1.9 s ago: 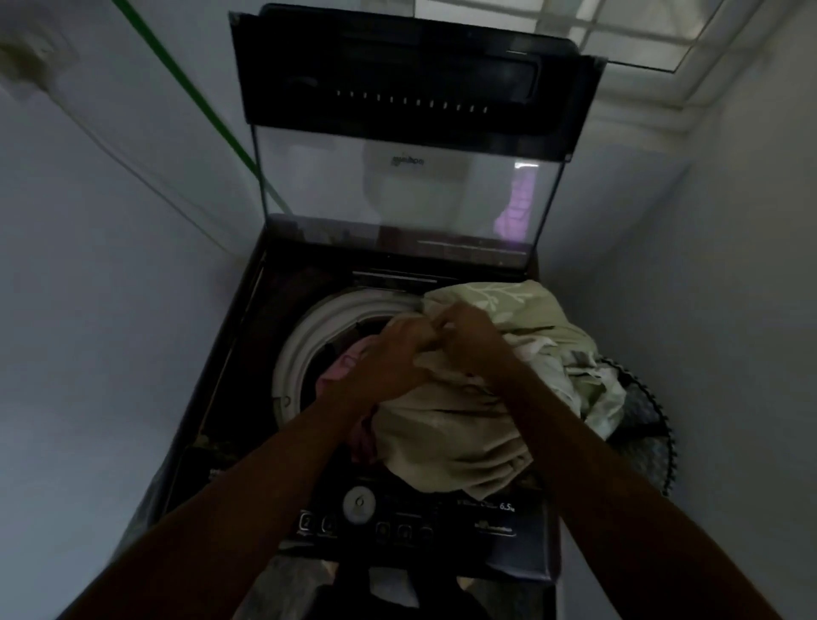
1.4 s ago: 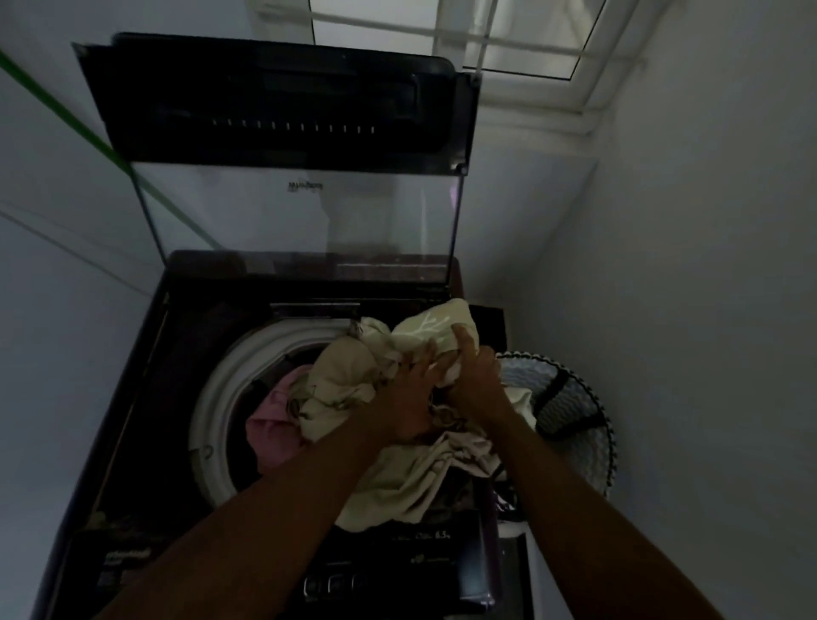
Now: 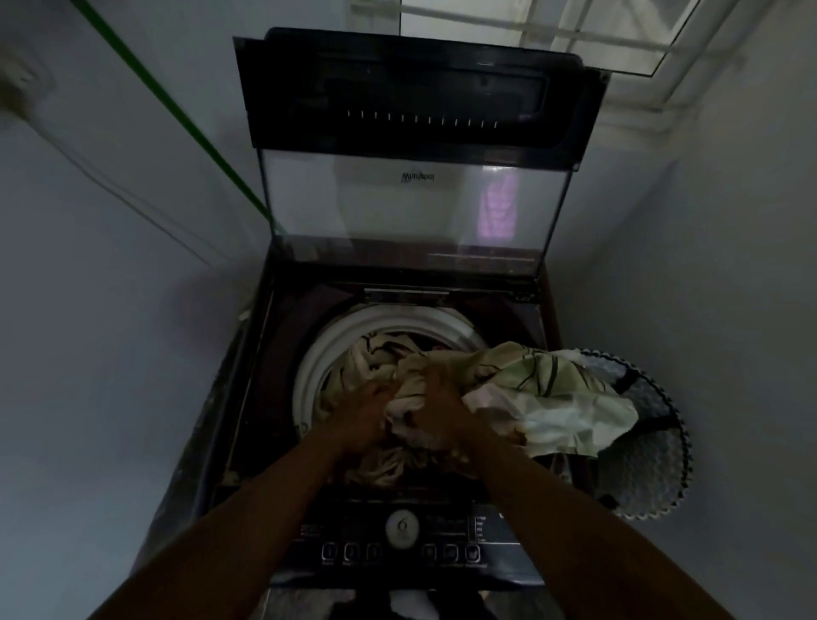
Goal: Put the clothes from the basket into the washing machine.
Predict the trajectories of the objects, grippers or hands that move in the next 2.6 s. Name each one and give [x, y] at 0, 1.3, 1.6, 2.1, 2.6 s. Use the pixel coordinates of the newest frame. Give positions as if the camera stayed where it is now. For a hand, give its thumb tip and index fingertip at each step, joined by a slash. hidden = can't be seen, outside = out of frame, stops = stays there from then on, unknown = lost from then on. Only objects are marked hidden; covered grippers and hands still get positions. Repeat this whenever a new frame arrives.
pale green and white patterned sheet: [466, 403] [465, 391] [468, 390] [478, 387] [465, 388]
left hand: [412, 421]/[402, 375] [577, 441]/[561, 360] [545, 418]/[537, 359] [403, 372]/[403, 360] [410, 397]/[416, 383]
right hand: [410, 419]/[419, 400] [563, 372]/[571, 381] [556, 365]/[555, 354] [403, 358]/[424, 336] [430, 361]/[429, 360]

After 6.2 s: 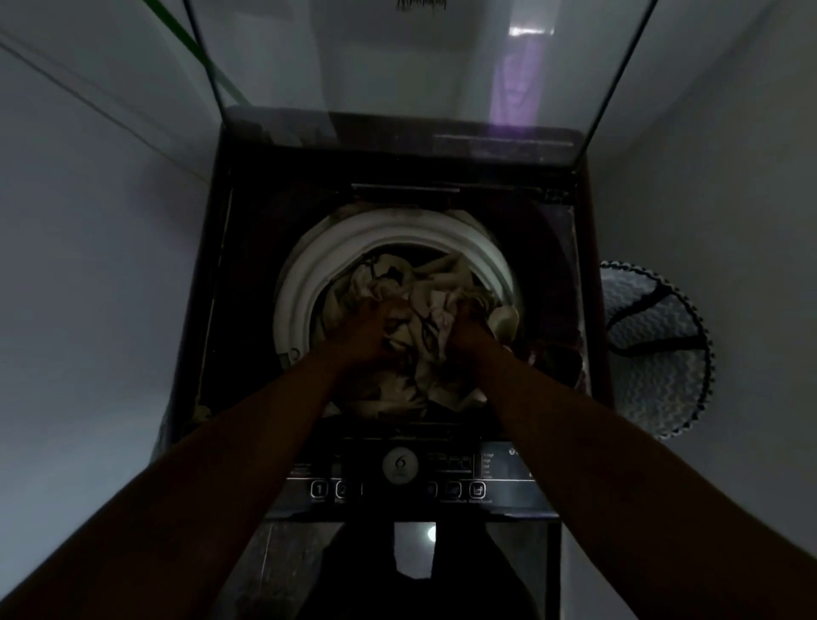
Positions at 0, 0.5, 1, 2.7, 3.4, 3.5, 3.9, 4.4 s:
pale green and white patterned sheet: [415, 332] [415, 332] [416, 332] hidden hidden [403, 331] [419, 337] [411, 358]

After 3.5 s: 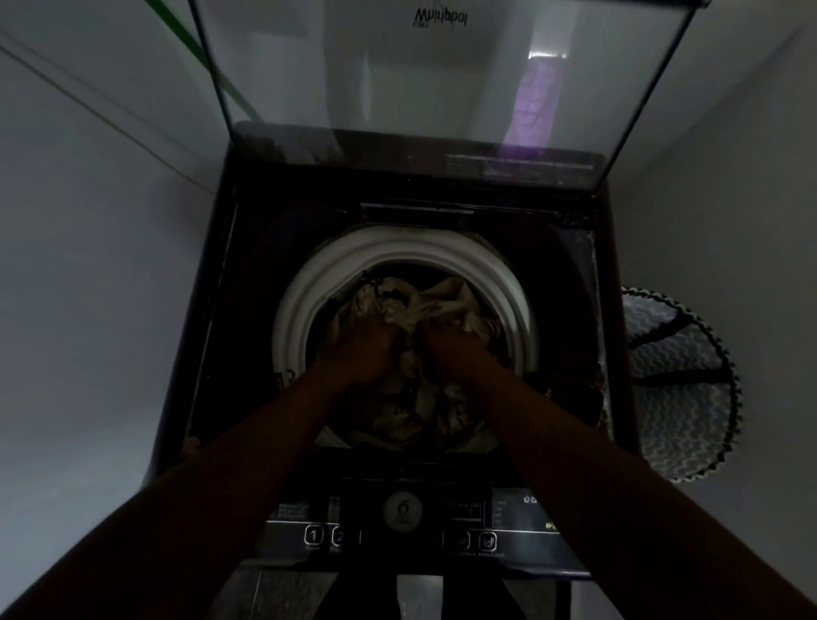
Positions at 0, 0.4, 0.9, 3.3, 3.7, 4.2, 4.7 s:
pale green and white patterned sheet: [408, 355] [430, 367] [432, 402] stops
pink striped garment: hidden hidden [671, 419] [676, 356] [635, 353] [576, 349] [507, 345]
left hand: [404, 349]/[399, 319] [428, 332]/[423, 331] [616, 298]/[628, 293] unknown
right hand: [418, 350]/[421, 329] [452, 317]/[453, 321] [644, 275]/[665, 301] [701, 314]/[677, 310] unknown

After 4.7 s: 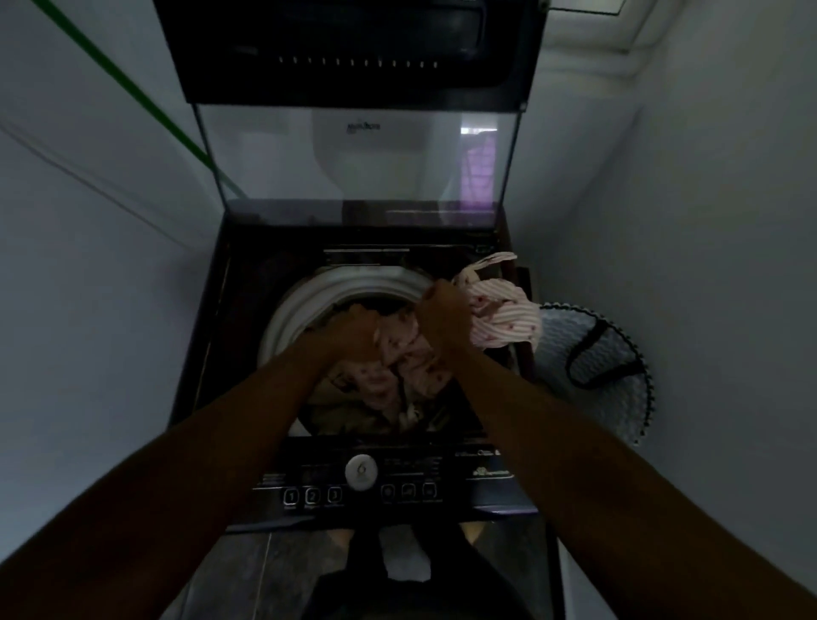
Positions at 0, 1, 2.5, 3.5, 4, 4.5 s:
pink striped garment: [434, 339] [460, 309] [400, 352] [364, 344] stops
left hand: [379, 353]/[378, 324] [511, 332]/[523, 287] [375, 376]/[378, 374] [362, 352]/[354, 337] [358, 359]/[348, 342] [357, 363]/[350, 324]
right hand: [428, 306]/[428, 309] [527, 292]/[530, 298] [461, 318]/[465, 308] [359, 366]/[378, 325] [356, 361]/[382, 326] [355, 371]/[366, 321]

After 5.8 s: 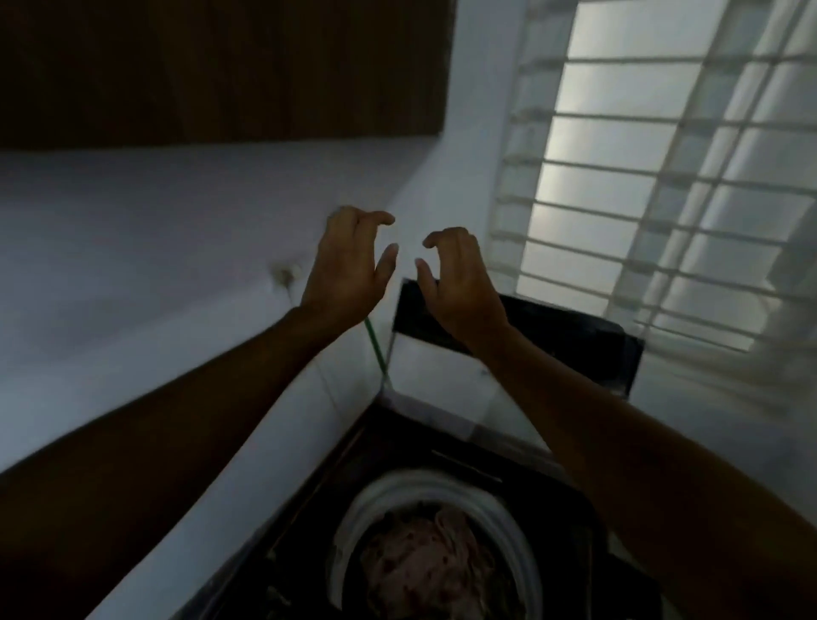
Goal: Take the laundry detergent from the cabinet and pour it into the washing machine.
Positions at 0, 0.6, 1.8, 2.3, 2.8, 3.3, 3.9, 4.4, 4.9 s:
left hand: [394, 246]/[387, 221] outside outside outside unknown
right hand: [425, 258]/[429, 247] [82, 96]/[43, 26] outside outside unknown

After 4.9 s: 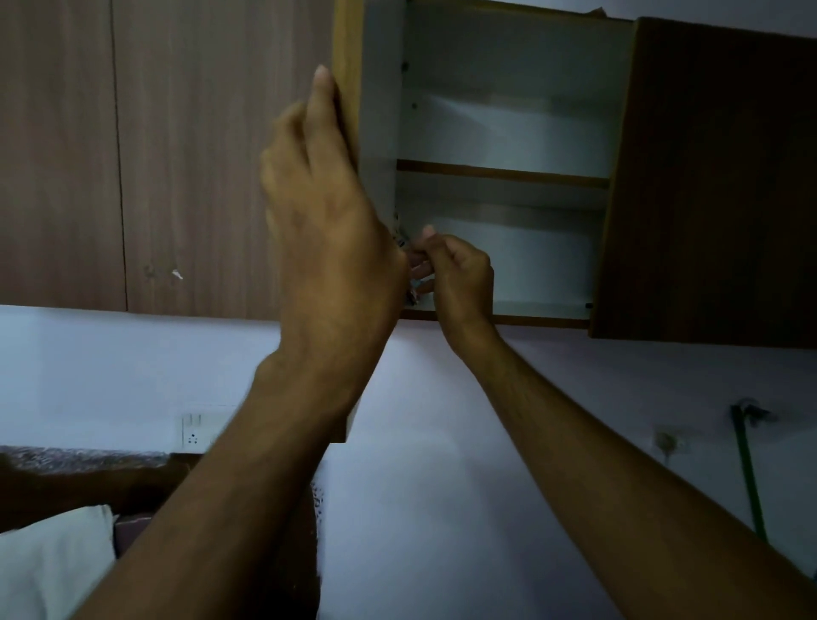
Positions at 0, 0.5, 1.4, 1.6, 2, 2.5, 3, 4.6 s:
wooden cabinet door: [364, 166] [423, 176] [207, 222] [207, 222] [207, 222] [207, 222] [207, 222] hidden
colorful detergent pouch: [408, 268] [408, 268] [408, 268] [408, 268] [410, 248] [461, 259] [482, 249] outside
left hand: [362, 196]/[309, 78] [472, 214]/[433, 109] [453, 296]/[439, 277] [444, 290]/[417, 263] [434, 282]/[403, 263] [453, 284]/[435, 274] [477, 274]/[461, 267] outside
right hand: [427, 231]/[412, 250] [437, 238]/[421, 257] [485, 281]/[480, 271] [478, 275]/[469, 265] [458, 272]/[452, 263] [451, 280]/[454, 269] [482, 283]/[481, 271] outside

